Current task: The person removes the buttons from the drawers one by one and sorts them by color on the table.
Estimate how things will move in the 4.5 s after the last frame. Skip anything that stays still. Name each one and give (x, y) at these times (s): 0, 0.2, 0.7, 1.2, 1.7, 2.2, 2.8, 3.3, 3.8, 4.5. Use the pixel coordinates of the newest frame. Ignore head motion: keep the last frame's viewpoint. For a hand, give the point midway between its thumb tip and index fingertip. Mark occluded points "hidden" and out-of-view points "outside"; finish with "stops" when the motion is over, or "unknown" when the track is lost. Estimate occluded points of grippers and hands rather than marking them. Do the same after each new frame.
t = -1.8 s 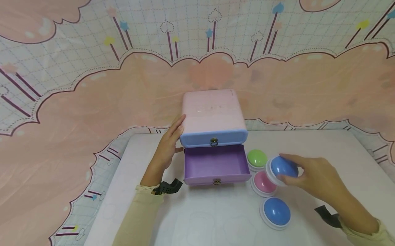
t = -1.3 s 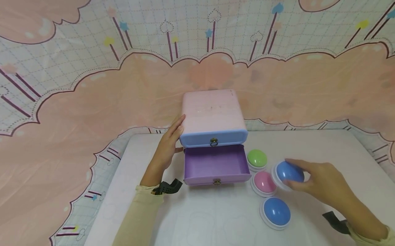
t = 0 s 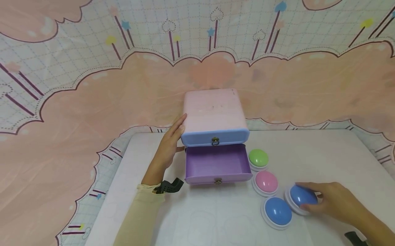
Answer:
blue round button: (302, 198) (303, 201) (305, 206) (306, 208) stops
right hand: (292, 197) (293, 200) (295, 203) (296, 207) (296, 208) (295, 206) (273, 191) (254, 181) (244, 179) (243, 177)

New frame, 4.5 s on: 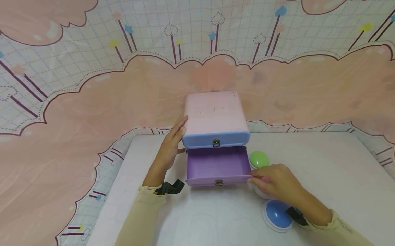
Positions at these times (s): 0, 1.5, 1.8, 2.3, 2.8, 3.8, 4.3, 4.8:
purple drawer with ring pull: (218, 167) (217, 163) (216, 161) stops
right hand: (244, 179) (242, 169) (240, 166) (239, 164) (231, 169) (213, 176) (210, 176) (211, 173)

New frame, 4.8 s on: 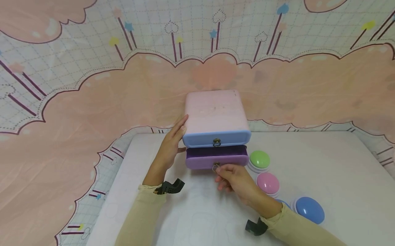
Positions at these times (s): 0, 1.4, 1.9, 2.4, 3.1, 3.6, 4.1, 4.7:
right hand: (212, 172) (211, 161) (211, 160) (212, 163) (215, 166) (214, 167) (214, 169) (214, 171)

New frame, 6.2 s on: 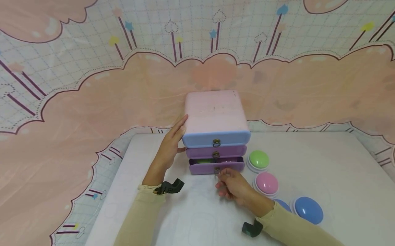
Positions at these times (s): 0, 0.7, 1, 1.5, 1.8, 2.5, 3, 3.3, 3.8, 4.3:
purple drawer with ring pull: (217, 166) (218, 172) stops
pink round button: (228, 161) (228, 161) (228, 161) (228, 161) (228, 161) (228, 161) (228, 161) (228, 161) (228, 161) (229, 170)
right hand: (215, 176) (216, 187) (217, 191) (217, 194) (216, 195) (216, 195) (218, 191) (223, 178) (224, 166) (222, 167)

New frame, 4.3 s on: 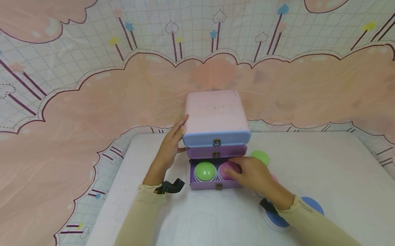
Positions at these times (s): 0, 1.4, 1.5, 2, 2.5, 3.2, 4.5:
pink round button: (229, 171) (228, 171) (228, 171) (228, 170) (229, 169) (231, 168) (239, 166)
right hand: (222, 167) (221, 171) (221, 171) (222, 171) (224, 171) (227, 169) (235, 166)

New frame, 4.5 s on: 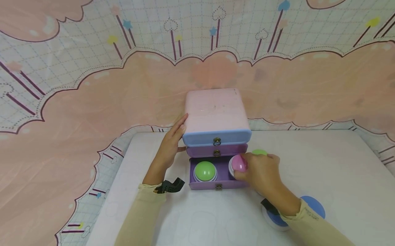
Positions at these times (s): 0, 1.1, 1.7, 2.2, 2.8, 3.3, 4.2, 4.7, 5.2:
pink round button: (239, 165) (263, 165) (283, 169) (295, 174) (296, 178) (295, 180) stops
right hand: (235, 165) (257, 162) (275, 166) (287, 171) (289, 174) (287, 177) (285, 178) (279, 174) (245, 168)

